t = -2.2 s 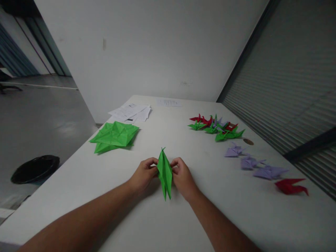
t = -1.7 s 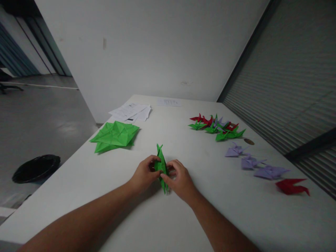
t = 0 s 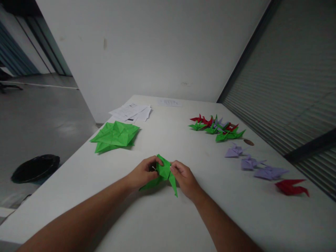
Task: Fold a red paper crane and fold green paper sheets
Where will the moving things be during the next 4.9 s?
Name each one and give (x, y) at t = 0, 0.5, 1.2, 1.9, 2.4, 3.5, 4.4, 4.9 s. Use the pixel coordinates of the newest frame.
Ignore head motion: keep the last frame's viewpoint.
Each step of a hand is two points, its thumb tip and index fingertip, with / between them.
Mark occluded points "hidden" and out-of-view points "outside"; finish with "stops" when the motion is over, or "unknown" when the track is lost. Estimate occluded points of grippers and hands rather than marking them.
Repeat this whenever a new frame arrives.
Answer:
green origami paper sheet: (164, 172) (166, 173) (166, 173) (164, 172) (162, 180) (163, 155) (166, 169) (164, 172)
left hand: (159, 176)/(162, 167) (163, 174)/(161, 163) (158, 171)/(158, 158) (147, 167)/(147, 159) (151, 172)/(155, 160) (153, 167)/(155, 168) (164, 184)/(165, 171) (156, 193)/(160, 162)
right hand: (170, 165)/(171, 173) (173, 163)/(178, 171) (177, 169)/(184, 170) (181, 177)/(185, 169) (176, 184)/(180, 176) (175, 174)/(169, 171) (164, 180)/(165, 167) (167, 197)/(168, 162)

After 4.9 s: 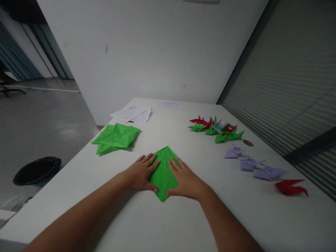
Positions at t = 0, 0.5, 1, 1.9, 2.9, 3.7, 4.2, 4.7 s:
green origami paper sheet: (164, 172) (164, 173) (164, 170) (163, 168) (167, 163) (167, 162) (163, 153) (163, 159)
left hand: (156, 193)/(160, 163) (157, 171)/(159, 167) (158, 187)/(158, 162) (139, 163)/(147, 159) (149, 159)/(145, 160) (154, 173)/(157, 170) (150, 166)/(155, 165) (152, 168)/(153, 166)
right hand: (167, 197)/(168, 163) (164, 195)/(167, 163) (168, 180)/(174, 159) (175, 174)/(180, 157) (170, 180)/(169, 164) (170, 182)/(168, 164) (175, 175)/(165, 167) (172, 169)/(169, 168)

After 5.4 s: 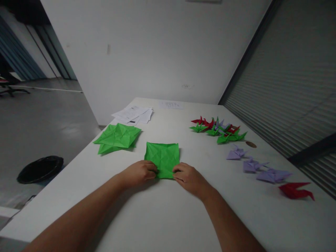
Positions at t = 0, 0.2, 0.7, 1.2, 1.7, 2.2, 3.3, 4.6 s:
green origami paper sheet: (162, 160) (162, 160) (163, 155) (162, 154) (164, 155) (164, 155) (164, 162) (147, 116)
left hand: (155, 177)/(156, 180) (155, 179)/(158, 180) (152, 184)/(161, 175) (148, 173)/(153, 171) (149, 175)/(151, 157) (151, 173)/(152, 157) (156, 176)/(158, 157) (130, 120)/(130, 123)
right hand: (175, 176)/(174, 180) (177, 178)/(175, 181) (176, 178)/(168, 172) (179, 178)/(169, 170) (183, 176)/(173, 168) (187, 176)/(175, 170) (174, 182)/(173, 165) (191, 156)/(188, 155)

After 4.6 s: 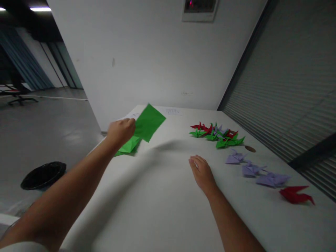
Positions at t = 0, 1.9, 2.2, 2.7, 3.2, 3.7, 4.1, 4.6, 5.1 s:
green origami paper sheet: (148, 122) (118, 140) stops
green paper crane: (198, 134) (179, 140) (159, 164) (160, 172) (163, 168) (156, 168) (156, 165) (154, 160) (158, 171)
left hand: (132, 126)/(132, 129) (161, 174)/(161, 172) (160, 171)/(159, 165) (156, 173)/(163, 172) (162, 181)/(164, 176) (159, 172)/(160, 166) (155, 165)/(150, 163) (152, 162)/(148, 160) (154, 172)/(159, 173)
right hand: (190, 160)/(187, 159) (181, 136)/(182, 138) (163, 159)/(165, 158) (165, 169)/(165, 168) (168, 168)/(165, 171) (163, 173)/(158, 170) (158, 183)/(153, 180) (165, 173)/(160, 169) (160, 178)/(157, 174)

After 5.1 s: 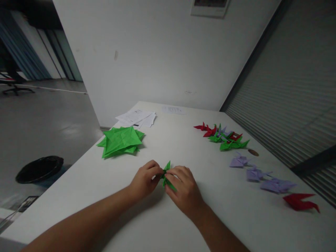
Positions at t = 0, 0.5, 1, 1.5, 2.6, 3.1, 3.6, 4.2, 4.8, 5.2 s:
green paper crane: (166, 175) (170, 179) (173, 186) (173, 180) (170, 178) (165, 181) (165, 177) (165, 180) (169, 176) (168, 173)
left hand: (160, 174)/(165, 175) (162, 176)/(164, 175) (162, 185)/(169, 188) (160, 181)/(169, 183) (159, 175)/(165, 176) (165, 186)/(167, 172) (162, 180)/(164, 174) (168, 173)/(162, 170) (171, 184)/(165, 172) (169, 183)/(163, 176)
right hand: (167, 182)/(164, 177) (178, 167)/(177, 170) (182, 165)/(182, 169) (181, 168)/(182, 168) (176, 167)/(178, 170) (172, 177)/(170, 174) (175, 176)/(180, 162) (167, 177)/(170, 174) (168, 175)/(169, 174) (170, 181)/(173, 167)

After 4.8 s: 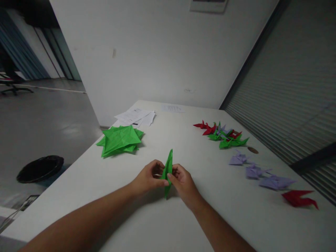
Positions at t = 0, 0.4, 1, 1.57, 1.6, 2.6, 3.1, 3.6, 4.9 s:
left hand: (169, 182)/(163, 170) (168, 181)/(162, 174) (160, 178)/(166, 170) (164, 176)/(167, 169) (164, 175)/(167, 168) (160, 167)/(163, 168) (164, 169)/(161, 167) (163, 167)/(166, 169) (168, 178)/(169, 174)
right hand: (166, 173)/(168, 172) (168, 179)/(172, 165) (171, 174)/(173, 171) (172, 173)/(174, 170) (172, 173)/(174, 170) (172, 172)/(172, 166) (169, 175)/(170, 168) (167, 177)/(166, 168) (173, 174)/(170, 176)

